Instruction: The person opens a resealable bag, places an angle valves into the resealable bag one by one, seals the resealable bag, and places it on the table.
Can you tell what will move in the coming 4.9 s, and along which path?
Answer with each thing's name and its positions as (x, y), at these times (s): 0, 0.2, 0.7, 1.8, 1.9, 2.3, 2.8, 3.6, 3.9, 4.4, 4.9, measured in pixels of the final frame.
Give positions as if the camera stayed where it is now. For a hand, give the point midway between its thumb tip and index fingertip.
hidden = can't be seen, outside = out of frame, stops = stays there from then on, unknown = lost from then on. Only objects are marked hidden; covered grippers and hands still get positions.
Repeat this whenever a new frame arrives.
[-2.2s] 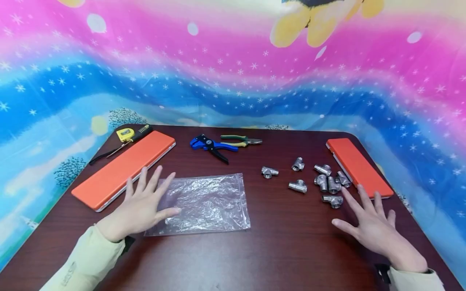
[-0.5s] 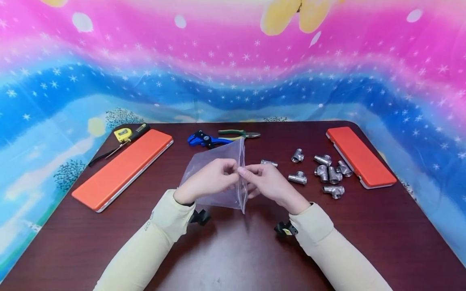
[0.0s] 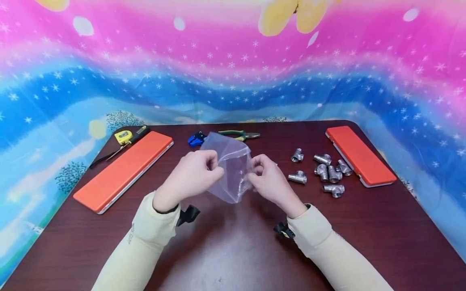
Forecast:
clear resealable bag: (227, 168) (216, 169) (220, 169) (219, 180) (214, 178) (217, 184) (212, 188) (227, 186) (229, 187) (226, 188) (215, 193)
left hand: (216, 173) (225, 181) unknown
right hand: (241, 170) (238, 170) (241, 175) (236, 176) (238, 172) (233, 177) (238, 183) (240, 188) (243, 187) (251, 182) (265, 159)

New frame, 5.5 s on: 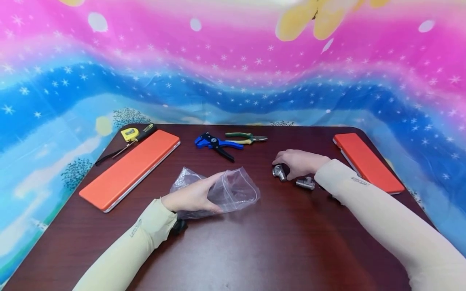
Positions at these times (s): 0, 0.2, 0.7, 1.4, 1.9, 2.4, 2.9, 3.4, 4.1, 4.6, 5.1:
metal angle valve: (280, 171) (280, 172) (263, 168) (235, 192) (234, 201) stops
metal angle valve: (306, 184) (306, 184) (306, 184) (306, 184) (306, 184) (306, 184) (300, 180) (275, 175) (231, 193) (224, 200) (224, 200)
right hand: (276, 172) (275, 175) (259, 169) (232, 194) (280, 179) (304, 182) (297, 183) (271, 179) (230, 193) (273, 163) (296, 160)

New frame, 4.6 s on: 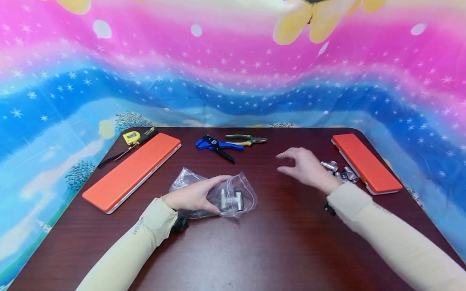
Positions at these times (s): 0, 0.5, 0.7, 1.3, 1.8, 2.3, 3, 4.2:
metal angle valve: (304, 162) (305, 164) (303, 165) (305, 162) (268, 171) (236, 191) (238, 201) hidden
metal angle valve: (329, 167) (329, 167) (329, 167) (329, 167) (329, 167) (329, 167) (329, 167) (323, 159)
right hand: (272, 163) (295, 160) (296, 163) (296, 163) (262, 172) (231, 192) (270, 176) (317, 160)

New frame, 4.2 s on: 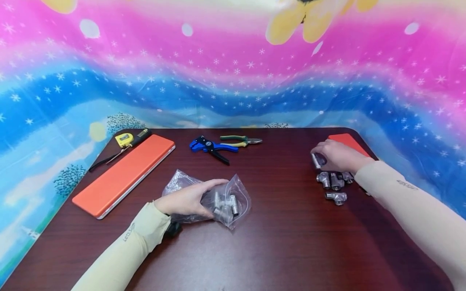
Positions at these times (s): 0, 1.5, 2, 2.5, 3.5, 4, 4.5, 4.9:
metal angle valve: (336, 197) hidden (340, 196) (334, 197) (235, 204) (232, 203) (232, 203) hidden
right hand: (312, 161) (288, 180) (332, 202) (324, 202) (228, 204) (245, 192) (317, 175) (312, 178)

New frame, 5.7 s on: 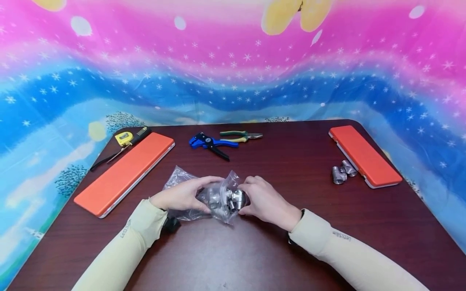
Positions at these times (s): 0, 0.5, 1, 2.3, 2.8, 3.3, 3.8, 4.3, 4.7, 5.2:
metal angle valve: (339, 175) (339, 175) (339, 175) (285, 172) (228, 194) (233, 200) (234, 200) (233, 199) (233, 199) hidden
metal angle valve: (348, 168) (348, 168) (348, 168) (348, 168) (348, 168) (348, 168) (348, 168) (347, 169) (309, 179) (231, 194)
right hand: (234, 201) (223, 197) (268, 180) (279, 173) (220, 192) (267, 175) (344, 165) (340, 169) (304, 180) (229, 194)

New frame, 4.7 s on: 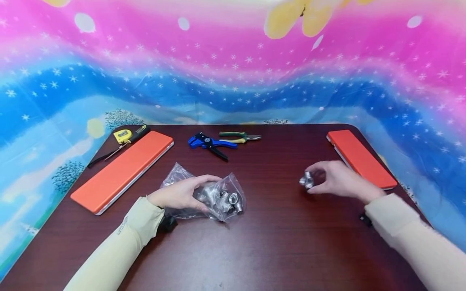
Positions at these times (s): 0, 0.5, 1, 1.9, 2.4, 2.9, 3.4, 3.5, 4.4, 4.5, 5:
clear resealable bag: (206, 194) (204, 195) (204, 194) (206, 196) (209, 199) (210, 200) (234, 173) (236, 169) (246, 168) (246, 168) (252, 164)
metal angle valve: (307, 180) (230, 194) hidden hidden hidden hidden hidden hidden hidden hidden hidden
left hand: (212, 195) (212, 195) (212, 195) (214, 194) (226, 175) (228, 171) (210, 128) (209, 125) (212, 134) stops
right hand: (302, 182) (228, 194) (230, 193) (220, 223) (220, 224) (235, 211) (275, 155) (280, 145) (278, 134) (279, 135) (287, 133)

